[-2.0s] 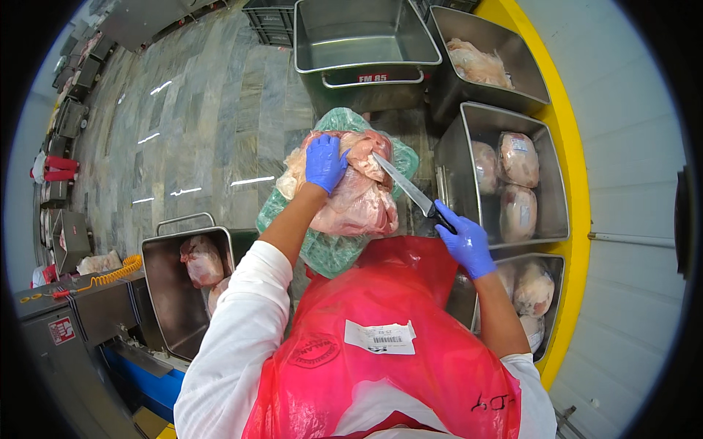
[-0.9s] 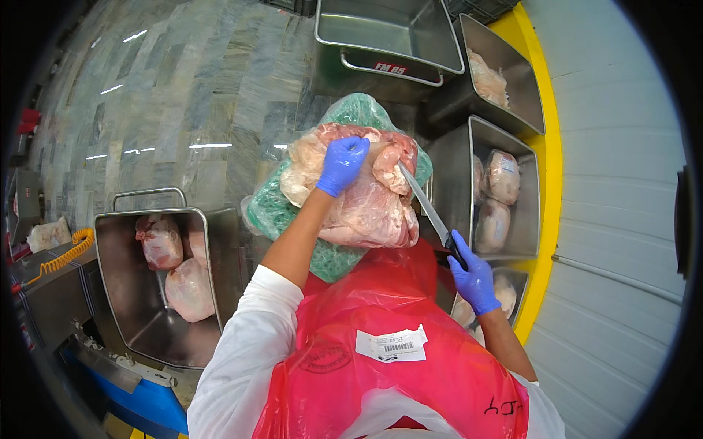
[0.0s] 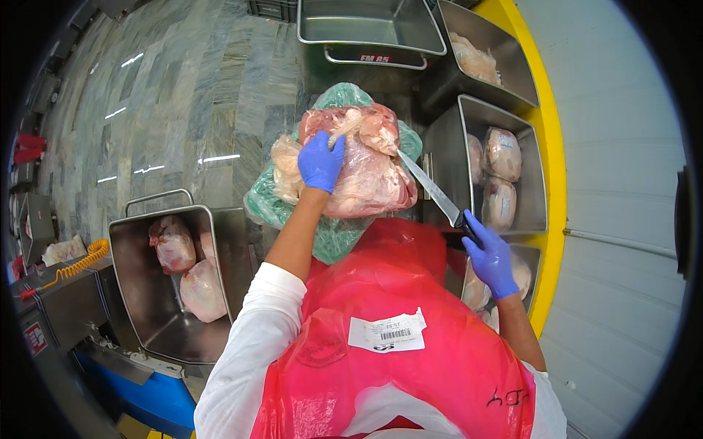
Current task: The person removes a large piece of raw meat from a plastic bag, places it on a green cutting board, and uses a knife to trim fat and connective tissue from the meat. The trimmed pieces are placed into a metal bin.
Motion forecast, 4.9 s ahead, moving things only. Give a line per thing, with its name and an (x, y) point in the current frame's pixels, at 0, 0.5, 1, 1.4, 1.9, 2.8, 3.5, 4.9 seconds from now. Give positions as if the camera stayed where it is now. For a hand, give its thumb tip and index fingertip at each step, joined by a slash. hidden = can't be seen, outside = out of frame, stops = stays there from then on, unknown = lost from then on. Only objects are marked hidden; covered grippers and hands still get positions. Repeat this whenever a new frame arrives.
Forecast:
black-handled knife: (444, 202) (454, 179) (448, 138) (445, 150) (426, 193) (444, 151) (413, 194) (431, 198)
left hand: (343, 138)/(328, 142) (338, 120)/(304, 112) (339, 121)/(311, 109) (336, 123)/(311, 110) (333, 122)/(308, 108) (334, 124)/(311, 111) (325, 124)/(303, 111) (379, 182)/(371, 183)
right hand: (468, 241)/(470, 213) (485, 206)/(480, 181) (484, 146)/(471, 131) (478, 162)/(463, 141) (436, 219)/(441, 197) (479, 165)/(461, 144) (420, 221)/(427, 201) (448, 219)/(446, 197)

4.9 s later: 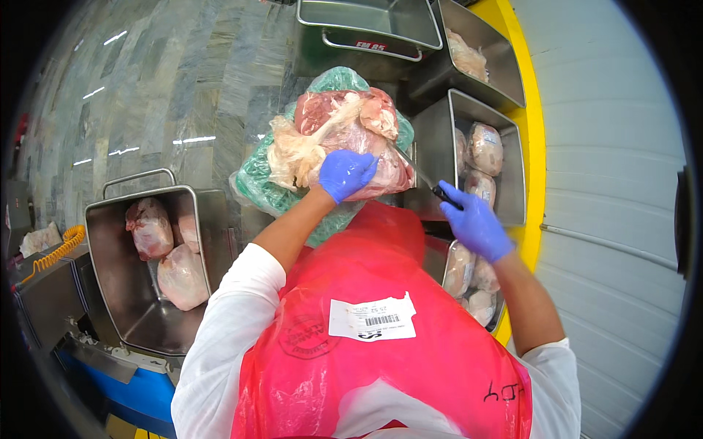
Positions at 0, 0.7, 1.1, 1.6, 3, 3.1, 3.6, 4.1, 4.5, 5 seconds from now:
black-handled knife: (429, 183) (459, 180) (424, 191) (423, 176) (415, 197) (413, 194) (413, 196) (404, 171) (419, 105) (430, 100)
left hand: (374, 165)/(365, 166) (350, 132)/(346, 137) (339, 123)/(342, 127) (367, 156)/(359, 160) (352, 148)/(345, 152) (354, 148)/(347, 152) (358, 152)/(350, 155) (362, 158)/(356, 159) (361, 154)/(356, 156) (336, 126)/(332, 134)
right hand: (446, 205)/(443, 184) (468, 191)/(462, 177) (439, 224)/(440, 201) (441, 198)/(439, 177) (428, 230)/(432, 207) (425, 229)/(430, 206) (421, 231)/(427, 208) (415, 199)/(417, 177) (444, 105)/(441, 107) (460, 102)/(453, 101)

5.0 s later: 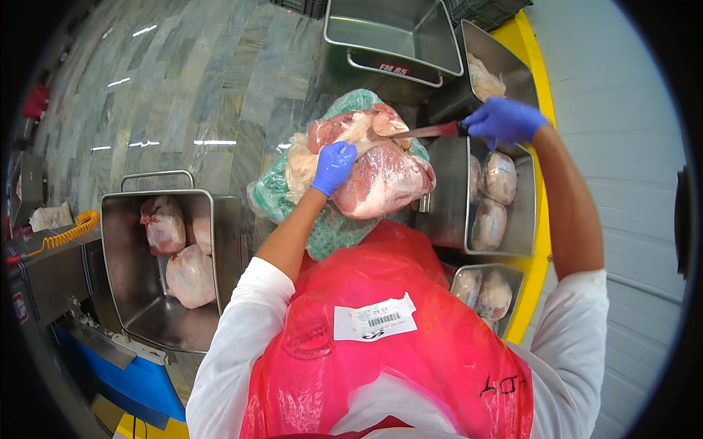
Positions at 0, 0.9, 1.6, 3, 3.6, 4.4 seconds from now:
black-handled knife: (445, 130) (423, 183) (441, 118) (425, 201) (415, 191) (401, 93)
left hand: (353, 148)/(349, 156) (385, 156)/(377, 162) (375, 143)/(371, 150) (372, 152)/(359, 156) (373, 151)/(366, 155) (364, 142)/(357, 149)
right hand: (473, 134)/(467, 131) (441, 216)/(437, 190) (466, 112)/(461, 112) (436, 236)/(440, 211) (429, 226)/(428, 199) (430, 78)/(420, 81)

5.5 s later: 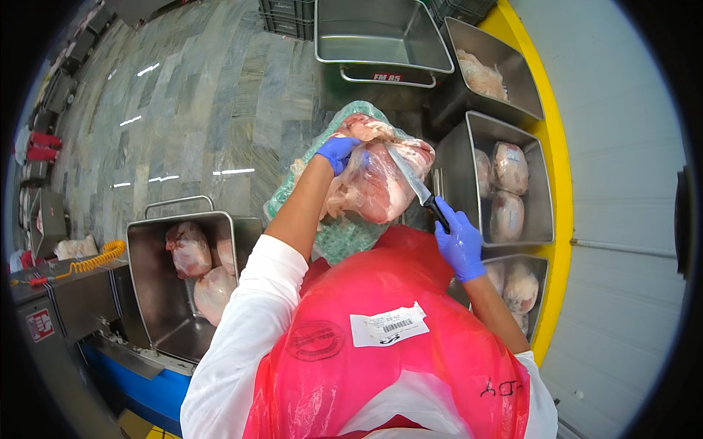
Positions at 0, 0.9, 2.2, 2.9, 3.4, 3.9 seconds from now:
black-handled knife: (421, 190) (382, 156) (412, 179) (358, 136) (343, 113) (394, 128)
large piece of raw meat: (368, 168) (361, 168) (362, 168) (353, 167) (355, 165) (358, 165)
left hand: (360, 140)/(366, 139) (362, 149)/(362, 151) (337, 149)/(342, 154) (348, 149)/(350, 161) (345, 153)/(348, 164) (360, 168)/(357, 176)
right hand: (440, 223)/(440, 198) (401, 179)/(397, 167) (434, 201)/(428, 182) (373, 131)/(376, 130) (350, 98)/(360, 91) (410, 134)/(404, 126)

